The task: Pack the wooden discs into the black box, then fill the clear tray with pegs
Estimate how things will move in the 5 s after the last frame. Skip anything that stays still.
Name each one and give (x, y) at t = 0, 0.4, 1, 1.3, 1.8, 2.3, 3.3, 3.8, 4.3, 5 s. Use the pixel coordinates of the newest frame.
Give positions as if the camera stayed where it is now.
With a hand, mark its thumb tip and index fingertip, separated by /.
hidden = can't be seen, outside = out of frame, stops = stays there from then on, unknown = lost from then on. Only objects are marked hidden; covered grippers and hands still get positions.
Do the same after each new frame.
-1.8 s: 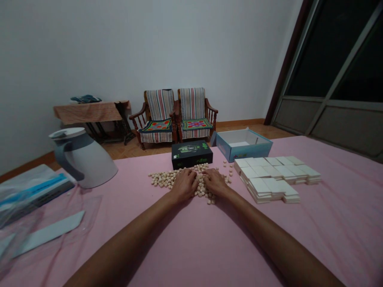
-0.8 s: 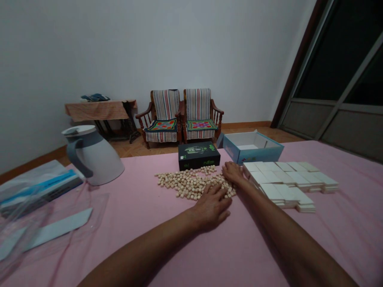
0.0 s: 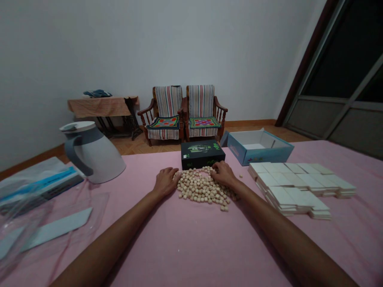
pile of small wooden pegs: (202, 187) (202, 188) (204, 194) (205, 199) (205, 199) (208, 199) (207, 200) (213, 199) (207, 199) (207, 199)
clear plastic tray: (17, 231) (17, 231) (17, 231) (17, 231) (17, 231) (17, 231) (17, 231) (17, 231) outside (30, 247)
left hand: (179, 174)/(179, 171) (187, 174)/(186, 172) (198, 192)/(200, 183) (178, 181)/(180, 177) (192, 181)/(194, 177) (203, 173)/(202, 173) (219, 178)/(220, 173) (181, 219)/(192, 205) (15, 245)/outside (83, 247)/(81, 251)
right hand: (213, 173)/(213, 170) (207, 170)/(208, 168) (204, 187)/(201, 181) (219, 176)/(218, 172) (218, 181)/(213, 179) (230, 174)/(227, 176) (230, 175)/(227, 176) (231, 176)/(229, 177) (242, 181)/(240, 177) (239, 186)/(236, 180)

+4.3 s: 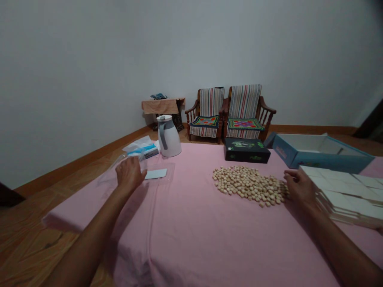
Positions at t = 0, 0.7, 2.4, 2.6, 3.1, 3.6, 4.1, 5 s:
clear plastic tray: (124, 169) (180, 158) hidden (202, 160) stops
left hand: (147, 169)/(141, 161) (184, 173)/(180, 177) unknown
right hand: (286, 175)/(284, 173) (283, 178)/(279, 175) (252, 172)/(249, 170) (233, 161)/(231, 160) (243, 168)/(238, 167) (237, 167)/(234, 165) (228, 177)/(222, 176) (222, 164)/(218, 162)

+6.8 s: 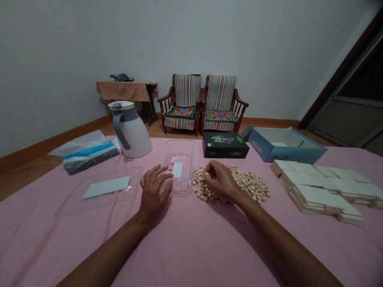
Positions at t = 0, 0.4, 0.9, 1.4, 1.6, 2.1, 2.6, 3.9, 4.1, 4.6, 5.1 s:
right hand: (207, 177)/(206, 174) (206, 173)/(200, 171) (205, 179)/(201, 179) (204, 169)/(198, 164) (212, 179)/(207, 179) (213, 181)/(208, 181) (211, 174)/(205, 174) (211, 184)/(208, 188) (210, 186)/(206, 186) (212, 186)/(207, 186) (207, 176)/(203, 176)

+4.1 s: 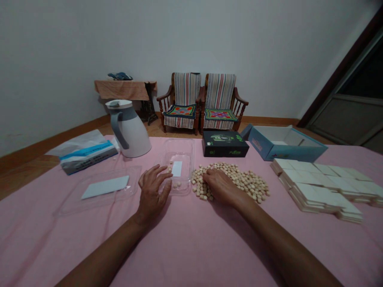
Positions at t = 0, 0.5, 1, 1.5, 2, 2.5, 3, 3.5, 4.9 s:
right hand: (210, 185)/(206, 185) (211, 185)/(207, 185) (207, 175)/(203, 175) (210, 185)/(206, 186) (205, 169)/(200, 167) (207, 178)/(205, 180) (205, 168)/(200, 166) (207, 184)/(204, 186) (210, 191)/(206, 193)

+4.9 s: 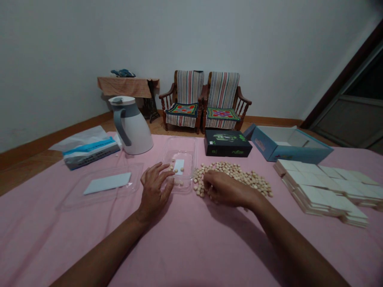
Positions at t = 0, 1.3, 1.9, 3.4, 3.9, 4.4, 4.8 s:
right hand: (212, 190)/(207, 192) (206, 171)/(202, 164) (208, 189)/(206, 187) (202, 168)/(198, 161) (209, 187)/(206, 188) (203, 167)/(201, 158) (205, 190)/(200, 192)

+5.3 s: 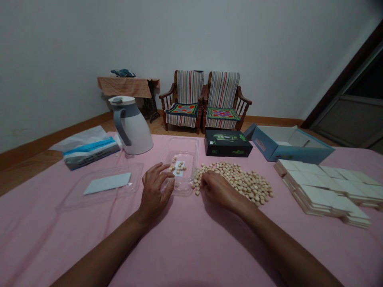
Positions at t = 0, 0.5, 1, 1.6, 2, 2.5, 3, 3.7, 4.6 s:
right hand: (206, 187)/(203, 188) (205, 182)/(201, 185) (206, 176)/(204, 173) (198, 192)/(197, 194) (206, 182)/(204, 181) (202, 188)/(198, 190) (206, 174)/(202, 170) (207, 183)/(203, 183) (201, 186)/(196, 187)

